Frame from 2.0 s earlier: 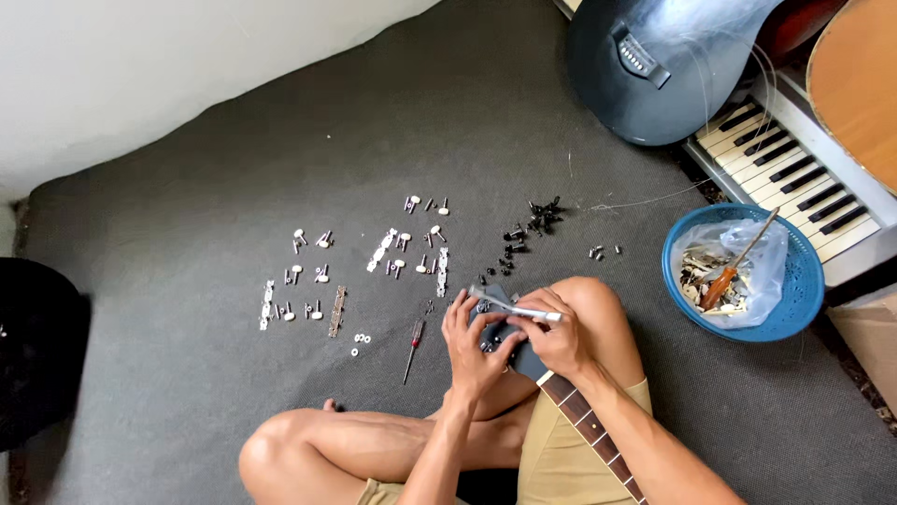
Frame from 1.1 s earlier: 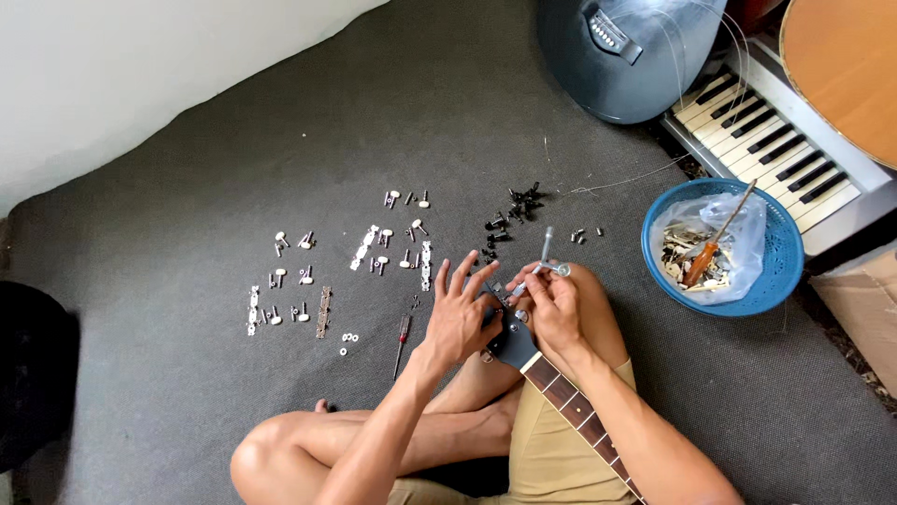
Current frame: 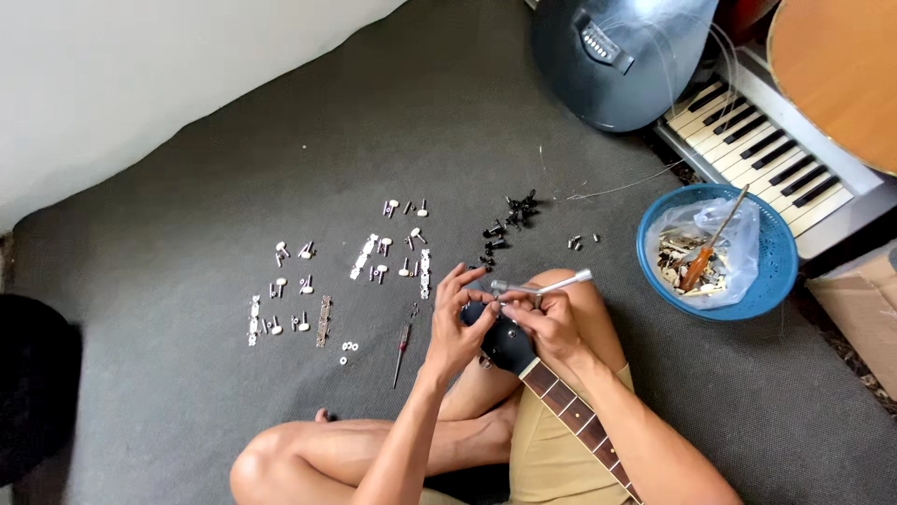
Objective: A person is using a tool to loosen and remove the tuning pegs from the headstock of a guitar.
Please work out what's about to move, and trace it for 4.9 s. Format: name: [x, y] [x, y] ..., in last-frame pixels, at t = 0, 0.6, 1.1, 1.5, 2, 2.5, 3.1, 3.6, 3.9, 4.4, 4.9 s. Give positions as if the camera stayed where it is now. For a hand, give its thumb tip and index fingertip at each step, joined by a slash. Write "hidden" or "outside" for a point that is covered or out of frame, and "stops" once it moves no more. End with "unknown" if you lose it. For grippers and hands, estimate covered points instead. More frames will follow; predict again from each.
silver three-way socket wrench: [540, 290] [519, 306] [463, 321] [393, 343] [415, 388] [400, 366] [482, 308] [478, 313] [482, 311] [481, 321] [478, 326]
guitar with dark headstock and red body: [547, 387] [550, 392] [557, 393] [557, 393] [557, 393] [557, 393] [558, 402] [564, 394] stops
left hand: [497, 304]/[494, 303] [501, 306]/[512, 295] [438, 315]/[470, 312] [363, 329]/[388, 332] [387, 357]/[406, 361] [379, 348]/[402, 331] [455, 319]/[466, 294] [497, 348]/[494, 332] [499, 347]/[498, 332] [504, 342]/[497, 330] [509, 339]/[499, 331]
right hand: [505, 311]/[503, 297] [477, 319]/[481, 322] [471, 324]/[478, 310] [555, 254]/[562, 266] [586, 242]/[590, 238] [573, 256]/[567, 250] [499, 317]/[513, 314] [496, 326]/[513, 322] [498, 323]/[514, 319] [496, 327]/[515, 325] [490, 334]/[507, 332]

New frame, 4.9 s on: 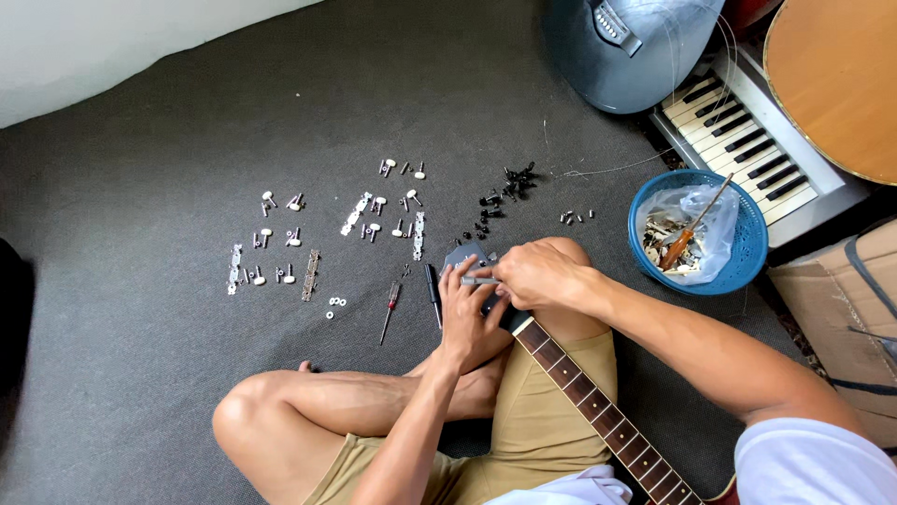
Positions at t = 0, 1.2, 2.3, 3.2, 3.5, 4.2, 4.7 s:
silver three-way socket wrench: [484, 281] [484, 288] [504, 275] [505, 265] [503, 267] [500, 271] [481, 282]
guitar with dark headstock and red body: [551, 356] [554, 362] [566, 376] [558, 377] [557, 383] [550, 361] [550, 359]
right hand: [496, 289]/[510, 288] [505, 291]/[514, 286] [489, 324]/[465, 291] [463, 315]/[495, 322] [477, 301]/[470, 298] [500, 275]/[511, 282] [500, 284]/[508, 283]

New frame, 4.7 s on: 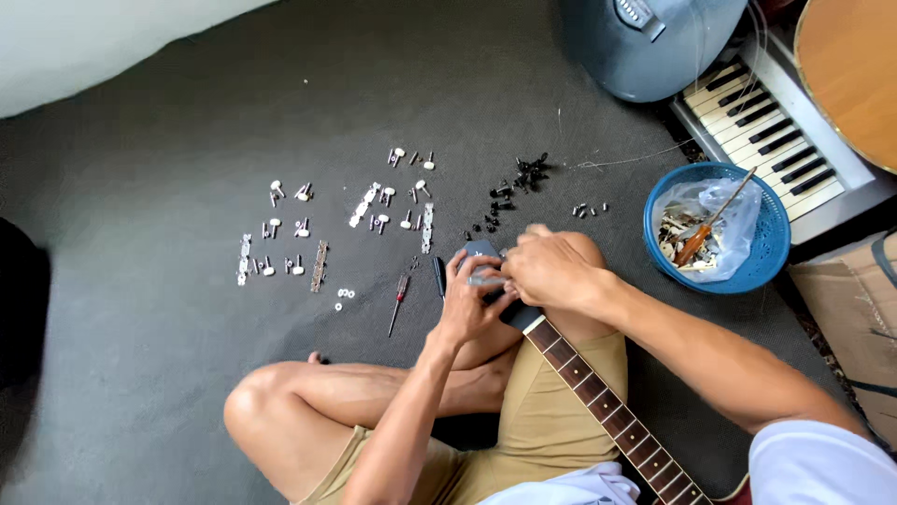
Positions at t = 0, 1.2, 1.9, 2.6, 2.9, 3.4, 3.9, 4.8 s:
silver three-way socket wrench: [493, 279] [524, 278] stops

